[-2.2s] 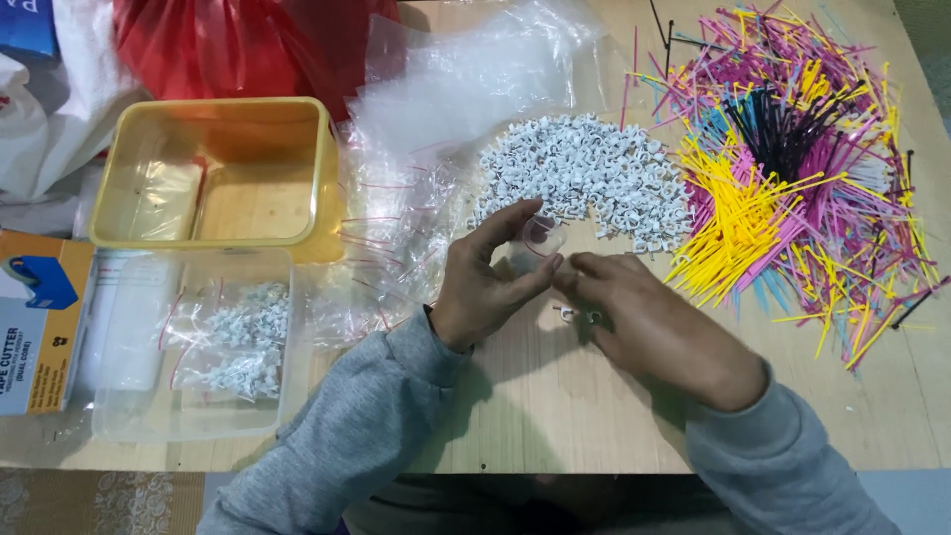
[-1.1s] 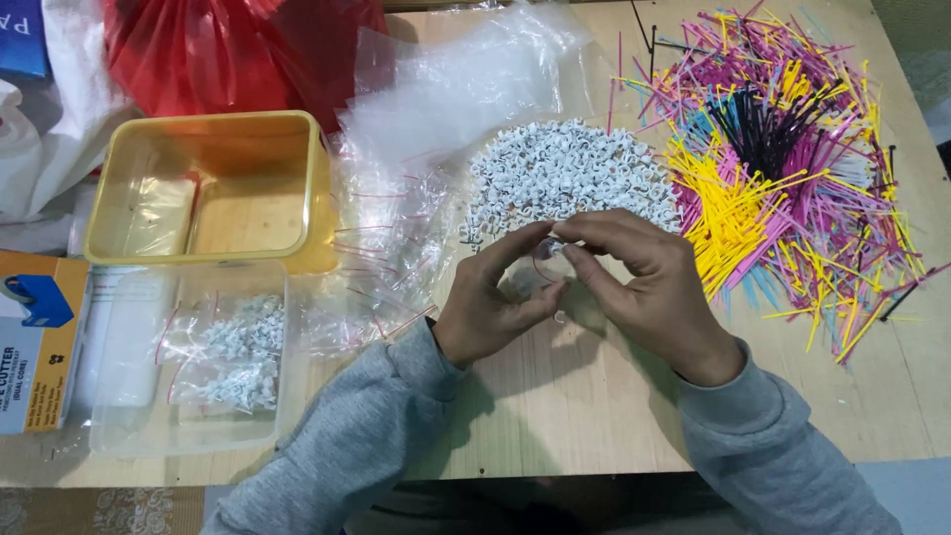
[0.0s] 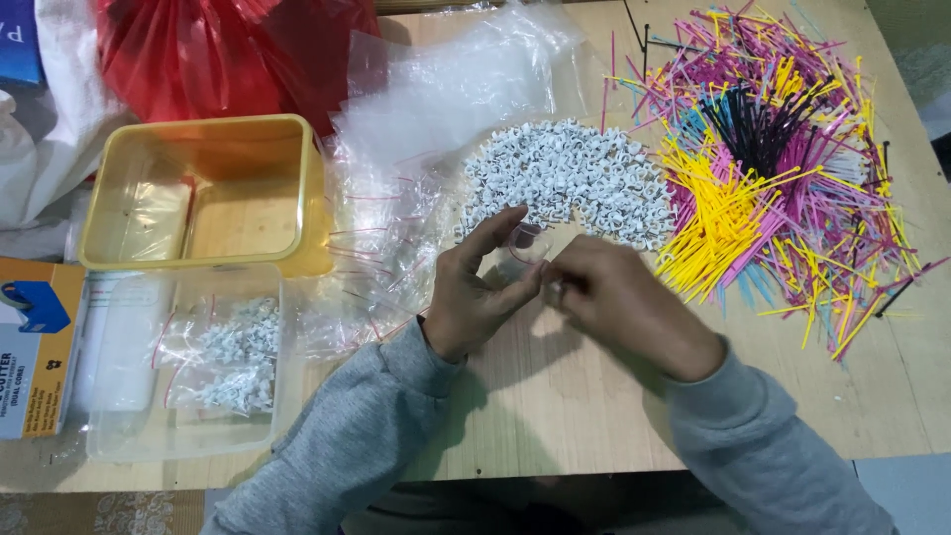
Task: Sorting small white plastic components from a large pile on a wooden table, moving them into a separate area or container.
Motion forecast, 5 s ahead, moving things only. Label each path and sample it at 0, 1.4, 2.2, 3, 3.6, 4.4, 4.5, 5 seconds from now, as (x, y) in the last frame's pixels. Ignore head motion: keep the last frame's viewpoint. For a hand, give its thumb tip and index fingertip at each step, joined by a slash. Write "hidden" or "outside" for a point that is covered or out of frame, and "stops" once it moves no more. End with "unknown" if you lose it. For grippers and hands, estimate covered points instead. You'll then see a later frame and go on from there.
small clear zip bag: (516, 260) (550, 284) (409, 315) hidden hidden hidden hidden hidden
left hand: (541, 266)/(523, 205) (542, 274)/(559, 229) (371, 316)/(360, 280) (468, 301)/(451, 269) (472, 249)/(476, 250) (559, 284)/(565, 279) (561, 280)/(567, 276) (565, 265)/(582, 251)
right hand: (551, 290)/(544, 283) (559, 301)/(567, 297) (428, 327)/(427, 282) (537, 239)/(530, 223) (563, 241)/(555, 235) (608, 257)/(597, 245) (600, 257)/(587, 250) (644, 244)/(644, 233)

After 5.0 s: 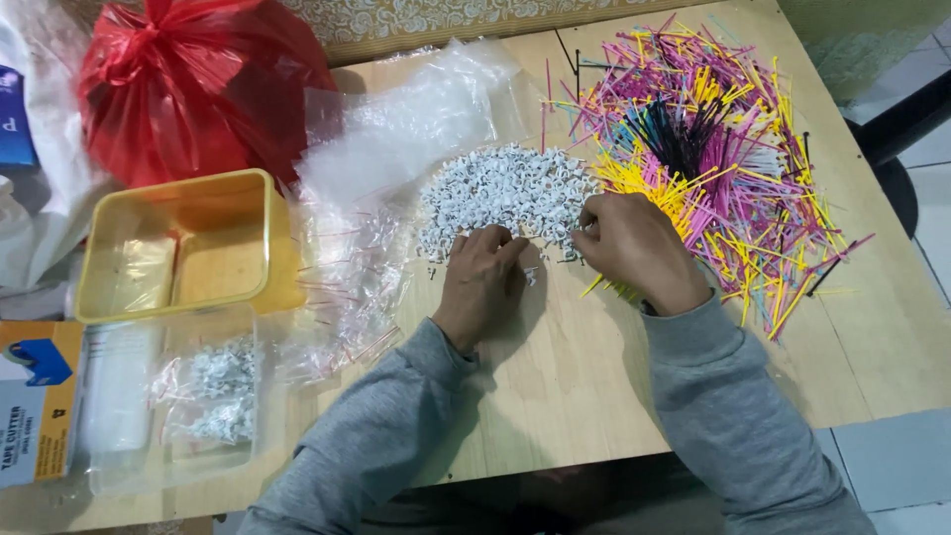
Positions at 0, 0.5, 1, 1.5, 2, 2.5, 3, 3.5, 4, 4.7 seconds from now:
small bunch of white cable clips: (530, 275) (530, 275) (530, 275) (532, 271) (536, 290) stops
left hand: (512, 264)/(527, 248) (516, 260)/(530, 247) (507, 259)/(516, 236) (503, 263)/(515, 249) (530, 289)/(540, 281) (514, 274)/(522, 264) (495, 259)/(500, 247) (507, 269)/(517, 259) (510, 278)/(527, 270) (512, 283)/(529, 275)
right hand: (582, 235)/(584, 225) (555, 215)/(543, 204) (549, 230)/(536, 216) (540, 265)/(538, 261) (555, 247)/(547, 240) (532, 242)/(531, 229) (530, 237)/(532, 234) (589, 242)/(586, 233) (580, 251)/(584, 247) (606, 258)/(606, 250)

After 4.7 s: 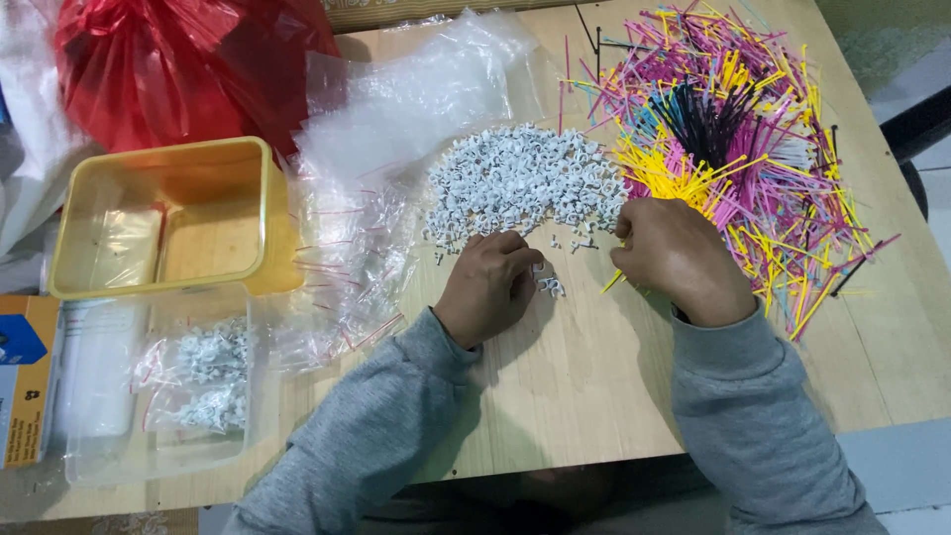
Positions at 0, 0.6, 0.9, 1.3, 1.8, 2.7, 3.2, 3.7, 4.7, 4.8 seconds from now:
left hand: (523, 273)/(540, 265) (527, 275)/(547, 266) (528, 276)/(551, 260) (532, 278)/(554, 263) (559, 283)/(558, 277) (506, 243)/(507, 236) (507, 248)/(508, 241) (512, 249)/(515, 241) (525, 271)/(534, 255) (526, 273)/(538, 258)
right hand: (623, 249)/(622, 241) (597, 247)/(587, 233) (582, 271)/(572, 268) (584, 241)/(567, 233) (561, 222)/(552, 212) (550, 203)/(543, 191) (552, 202)/(550, 189) (560, 183)/(554, 180) (573, 245)/(566, 243) (568, 259)/(561, 256)

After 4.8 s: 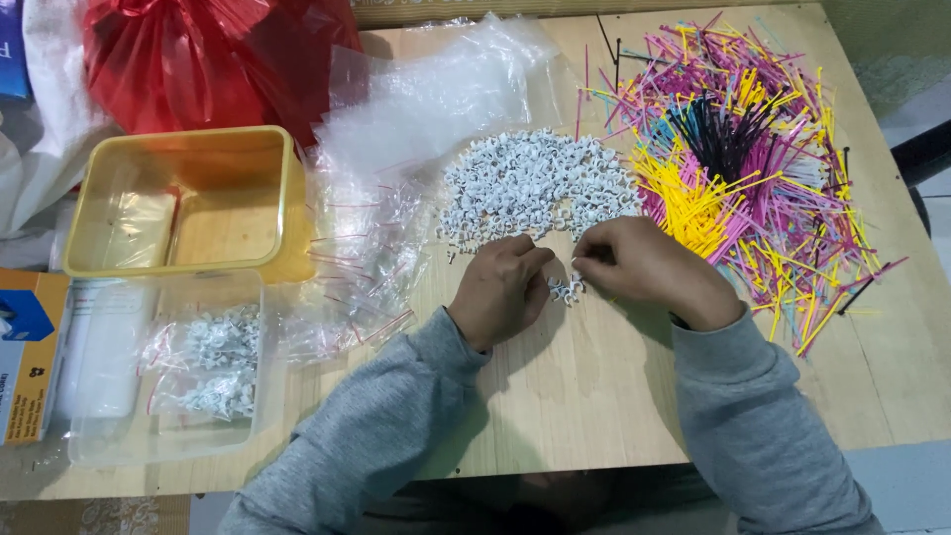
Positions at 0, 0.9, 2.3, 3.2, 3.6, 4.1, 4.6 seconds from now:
left hand: (536, 275)/(549, 262) (518, 255)/(529, 240) (519, 256)/(529, 236) (519, 257)/(529, 244) (531, 270)/(540, 258) (513, 249)/(523, 237) (510, 246)/(519, 234)
right hand: (579, 263)/(572, 261) (559, 242)/(554, 233) (560, 228)/(550, 220) (564, 246)/(550, 239) (558, 263)/(547, 254) (536, 229)/(528, 207) (545, 213)/(540, 201)

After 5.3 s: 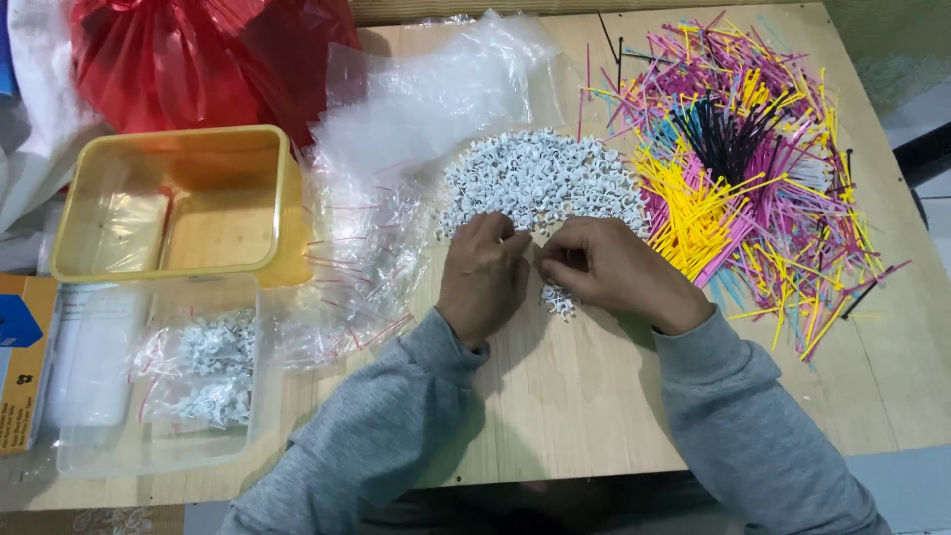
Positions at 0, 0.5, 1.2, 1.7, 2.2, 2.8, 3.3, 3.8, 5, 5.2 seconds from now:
left hand: (515, 251)/(526, 247) (530, 274)/(544, 265) (509, 258)/(519, 237) (511, 252)/(519, 237) (511, 251)/(511, 247) (520, 260)/(529, 252) (524, 265)/(532, 264) (528, 282)/(544, 266) (507, 241)/(515, 231) (510, 245)/(520, 234)
right hand: (548, 269)/(545, 264) (566, 254)/(558, 249) (549, 211)/(542, 195) (551, 225)/(547, 216) (535, 231)/(533, 215) (544, 210)/(541, 201) (557, 241)/(561, 236) (574, 312)/(567, 268) (547, 243)/(538, 227) (549, 243)/(536, 228)

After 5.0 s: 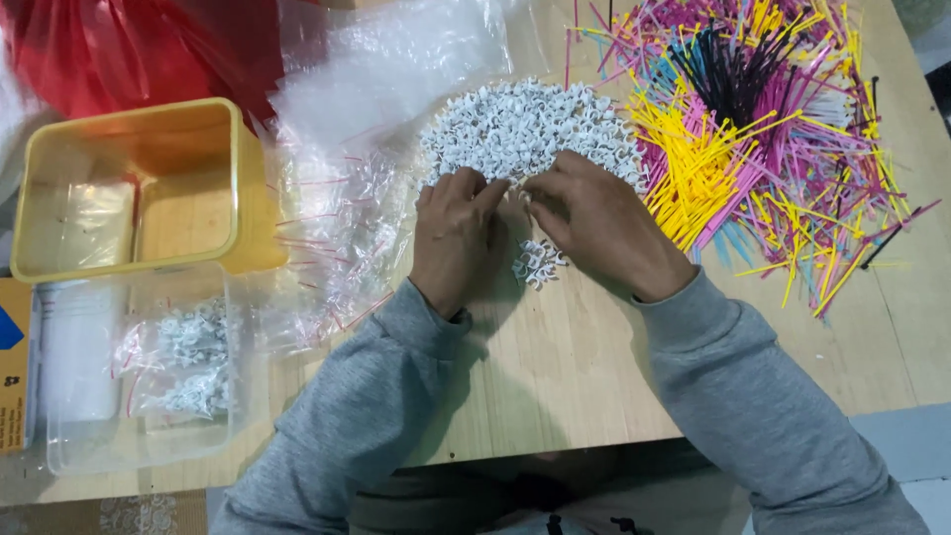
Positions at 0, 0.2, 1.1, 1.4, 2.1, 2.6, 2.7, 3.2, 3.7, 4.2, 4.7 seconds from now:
left hand: (493, 212)/(501, 200) (497, 215)/(506, 203) (502, 210)/(509, 202) (506, 214)/(508, 204) (512, 242)/(525, 229) (529, 309)/(532, 240) (520, 292)/(531, 242) (469, 213)/(469, 200) (483, 205)/(485, 192) (459, 182)/(469, 154) (466, 178)/(472, 172)
right hand: (533, 211)/(523, 194) (535, 212)/(521, 196) (534, 221)/(526, 197) (539, 217)/(529, 198) (560, 235)/(545, 219) (550, 264)/(546, 244) (544, 264)/(545, 247) (560, 204)/(552, 192) (538, 216)/(529, 204) (525, 180)/(519, 154) (529, 165)/(520, 155)

